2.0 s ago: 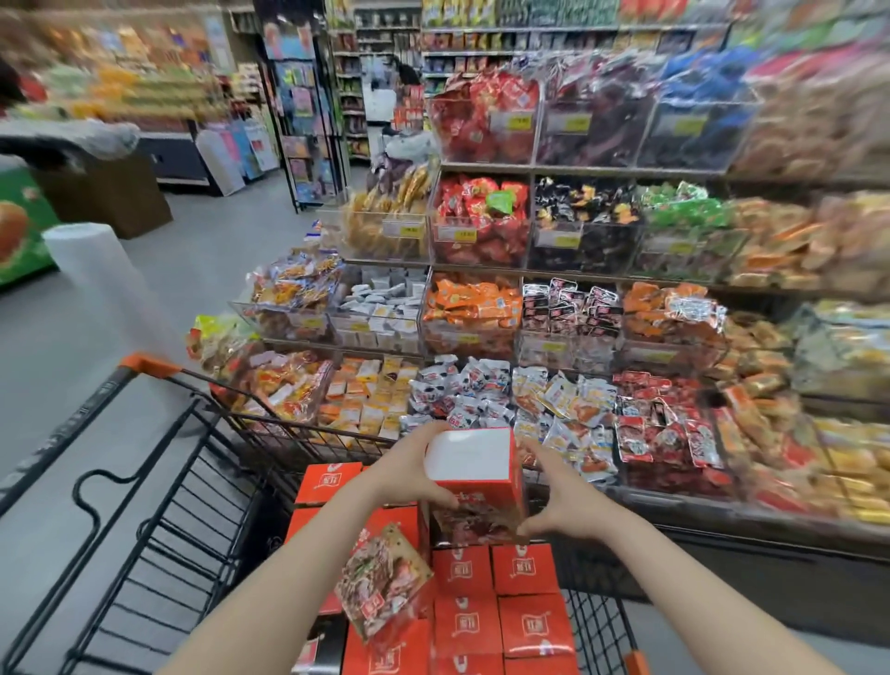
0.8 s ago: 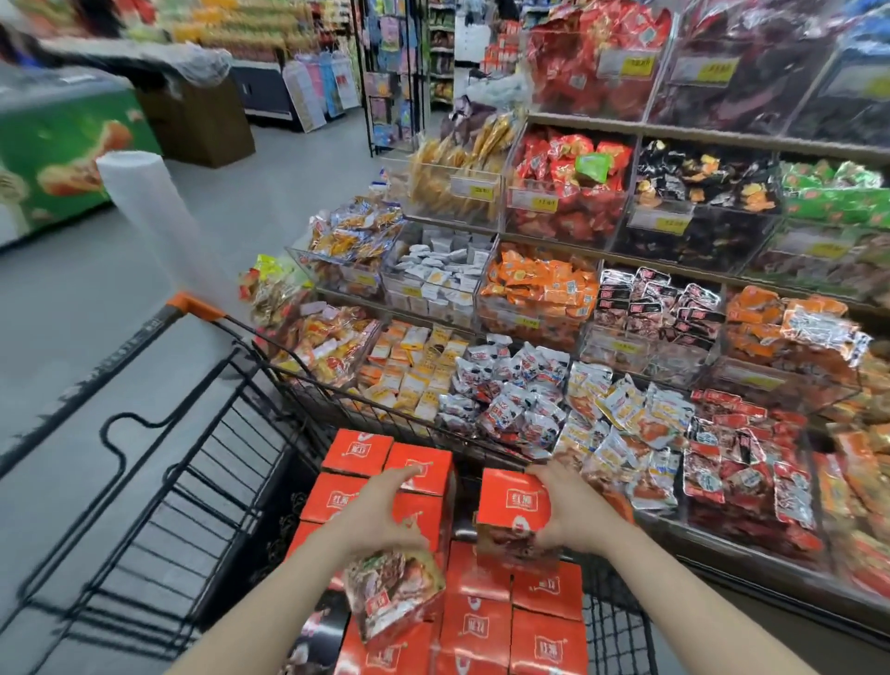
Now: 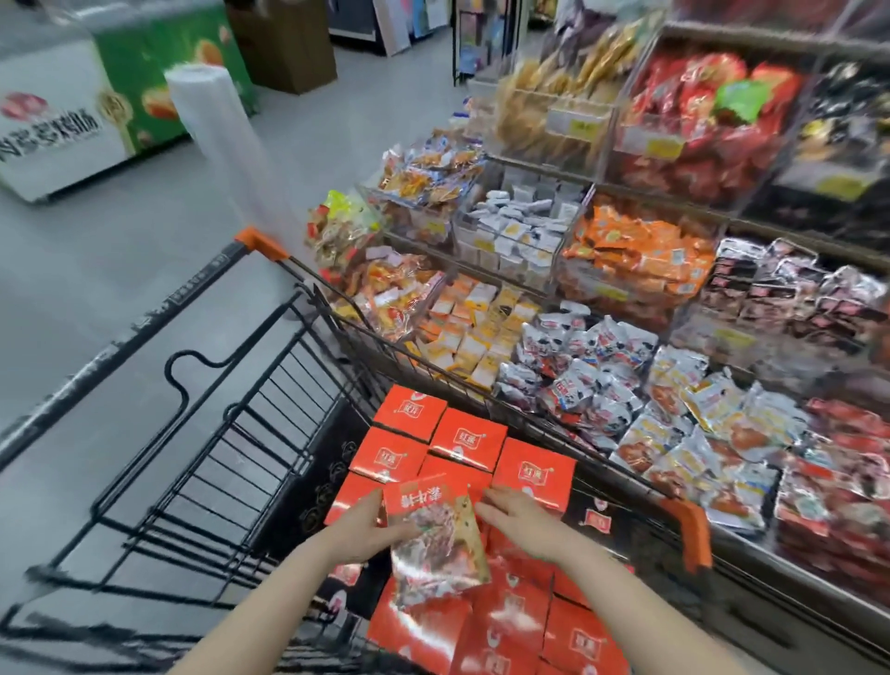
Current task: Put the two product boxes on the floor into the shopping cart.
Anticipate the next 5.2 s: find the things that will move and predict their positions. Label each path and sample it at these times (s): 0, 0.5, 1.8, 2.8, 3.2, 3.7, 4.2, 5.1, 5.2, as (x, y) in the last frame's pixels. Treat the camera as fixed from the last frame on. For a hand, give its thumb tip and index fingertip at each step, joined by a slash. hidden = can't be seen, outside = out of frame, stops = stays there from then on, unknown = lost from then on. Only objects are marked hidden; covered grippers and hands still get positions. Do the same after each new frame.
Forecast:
red snack box: (434, 536) (519, 524) (566, 550) (527, 547) hidden hidden hidden hidden hidden
left hand: (427, 521)/(389, 483) (523, 558)/(500, 434) (500, 569)/(507, 478) (574, 502)/(581, 451) outside unknown
right hand: (467, 495)/(482, 486) (538, 550)/(572, 444) (575, 586)/(590, 496) (656, 587)/(675, 523) outside unknown

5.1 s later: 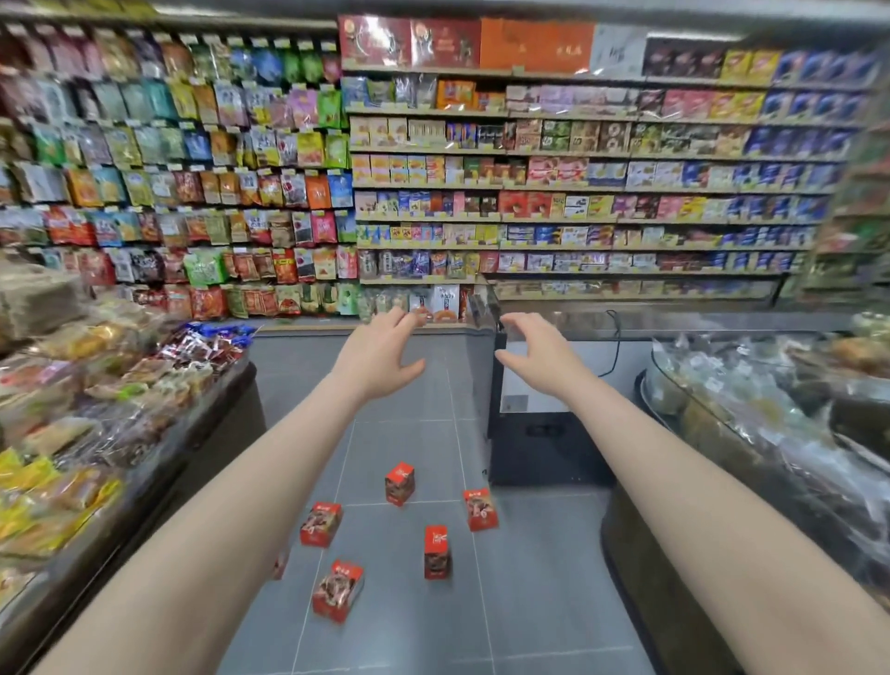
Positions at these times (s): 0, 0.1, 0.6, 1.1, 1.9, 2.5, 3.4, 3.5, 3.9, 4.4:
red snack box: (437, 551) (437, 551) (437, 551) (437, 551) (437, 551) (441, 546) (396, 441) (395, 439) (373, 454) (374, 670)
red snack box: (480, 509) (480, 509) (480, 509) (480, 509) (480, 509) (474, 504) (419, 409) (414, 401) (387, 402) (344, 501)
left hand: (425, 360)/(419, 320) (433, 349)/(426, 315) (445, 366)/(440, 347) (440, 368)/(436, 357) (432, 449)/(418, 455) (447, 542)/(431, 527) (407, 430)/(382, 422) (405, 424)/(377, 417) (386, 431)/(347, 432) (389, 603)/(320, 636)
right hand: (499, 347)/(502, 316) (502, 335)/(503, 308) (503, 355)/(503, 342) (487, 372)/(486, 365) (465, 452)/(465, 449) (465, 516)/(471, 496) (415, 402)/(408, 400) (410, 395)/(401, 393) (380, 395)/(363, 404) (327, 494)/(297, 514)

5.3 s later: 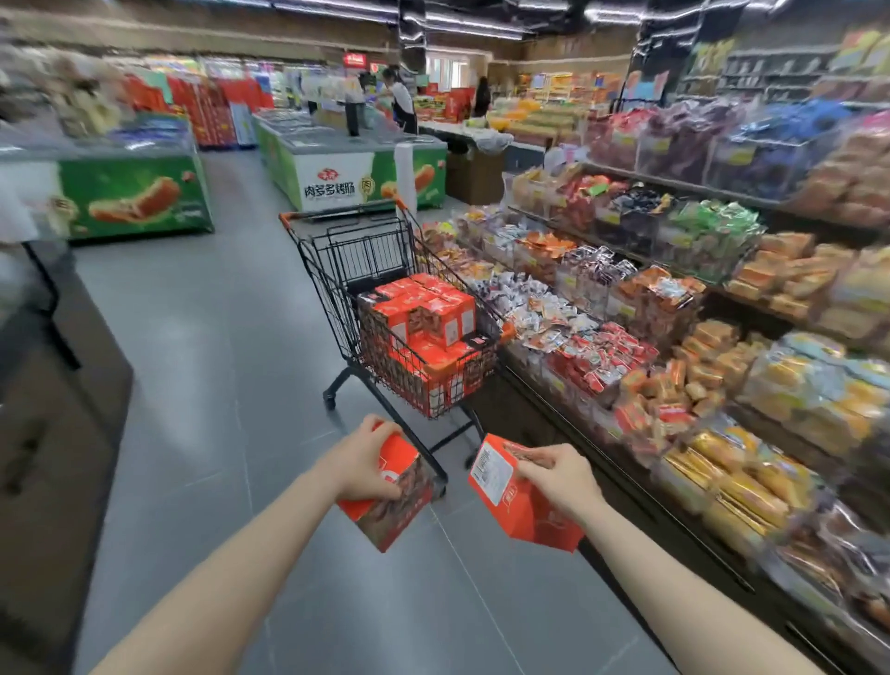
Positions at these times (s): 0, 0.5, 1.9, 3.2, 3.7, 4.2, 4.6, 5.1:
red snack box: (392, 493) (358, 398) (419, 300) (411, 283) stops
red snack box: (521, 494) (451, 382) (458, 289) (428, 295) (427, 284) (400, 302) (398, 312) (398, 305)
left hand: (402, 489)/(402, 429) (369, 393)/(368, 359) (414, 320)/(442, 312) (417, 310)/(447, 302) (414, 300)/(443, 293) (384, 315)/(410, 302) (384, 315)/(409, 305) (436, 290)/(456, 287)
right hand: (515, 466)/(510, 452) (448, 366)/(447, 367) (463, 286)/(472, 295) (432, 300)/(443, 291) (420, 299)/(452, 282) (398, 317)/(423, 305) (391, 327)/(414, 315) (429, 308)/(448, 305)

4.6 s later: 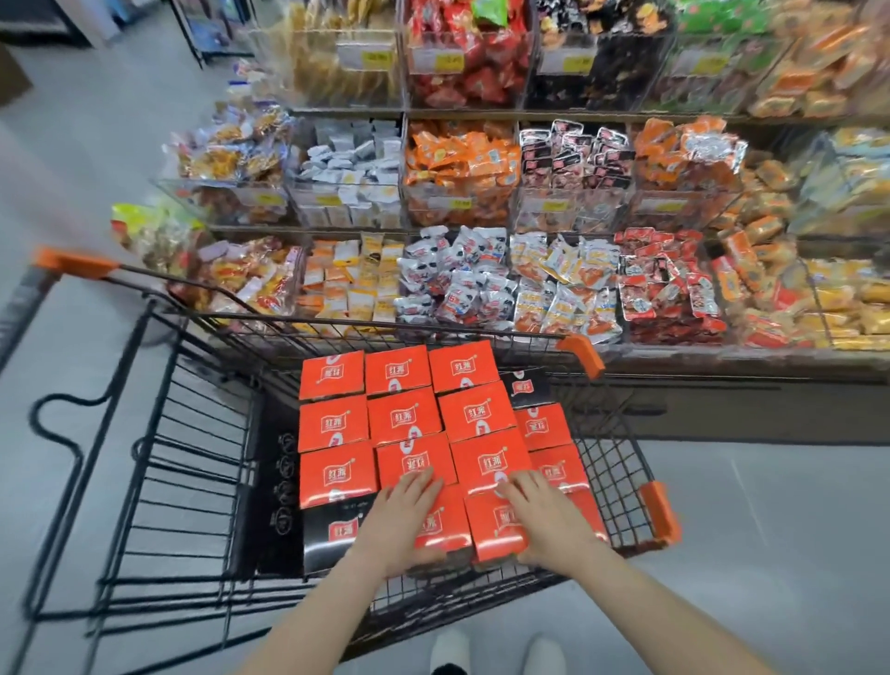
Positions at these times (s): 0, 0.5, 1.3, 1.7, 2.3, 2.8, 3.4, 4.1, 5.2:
red snack box: (498, 526) (511, 509) stops
left hand: (449, 551)/(441, 472) (578, 433)/(576, 383) outside outside outside outside outside outside outside
right hand: (507, 558)/(494, 483) (633, 485)/(633, 438) outside outside outside outside outside outside outside

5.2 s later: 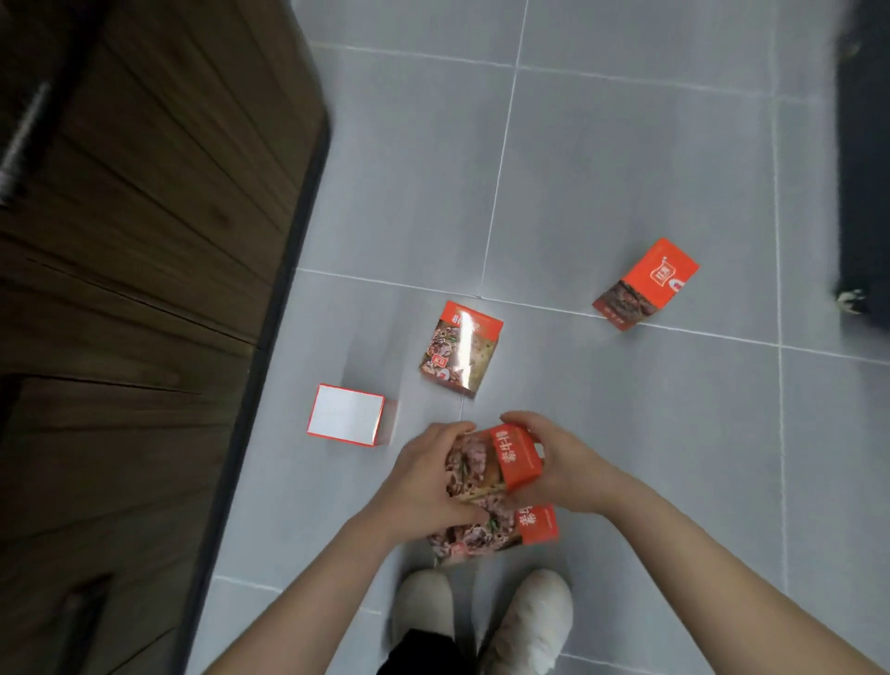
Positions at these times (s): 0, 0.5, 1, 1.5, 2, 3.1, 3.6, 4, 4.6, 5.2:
red snack box: (494, 466) (428, 461) (471, 419) (469, 406) hidden hidden hidden hidden hidden hidden
red snack box with white bottom: (352, 416) (352, 416) (359, 415) (369, 412) outside hidden hidden hidden hidden hidden
left hand: (490, 518)/(475, 419) (422, 508)/(409, 423) (369, 473)/(366, 382) (340, 442)/(344, 371) unknown
right hand: (503, 509)/(499, 411) (468, 502)/(471, 390) (494, 454)/(496, 384) (490, 441)/(497, 370) unknown

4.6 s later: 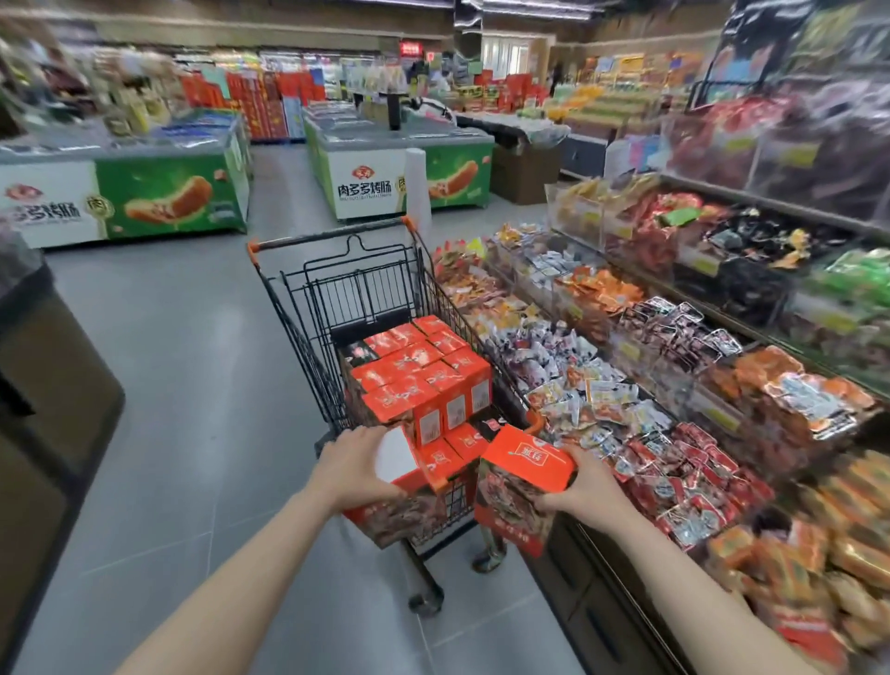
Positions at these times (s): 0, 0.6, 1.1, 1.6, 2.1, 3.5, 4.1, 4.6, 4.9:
red snack box: (521, 487) (502, 385) (489, 394) (483, 369) hidden (491, 384) hidden hidden hidden
red snack box with white bottom: (400, 487) (425, 362) (411, 358) (436, 333) (425, 329) (463, 402) hidden hidden hidden
left hand: (408, 493)/(388, 428) (428, 365)/(414, 326) (418, 359)/(395, 335) (432, 339)/(423, 309) (411, 348)/(421, 306) (430, 387)/(452, 379) (531, 429)/(561, 423) outside unknown
right hand: (533, 509)/(549, 462) (501, 394)/(522, 368) (488, 410)/(510, 389) (460, 363)/(469, 328) (437, 337)/(446, 296) (448, 417)/(471, 396) (527, 489)/(571, 491) unknown

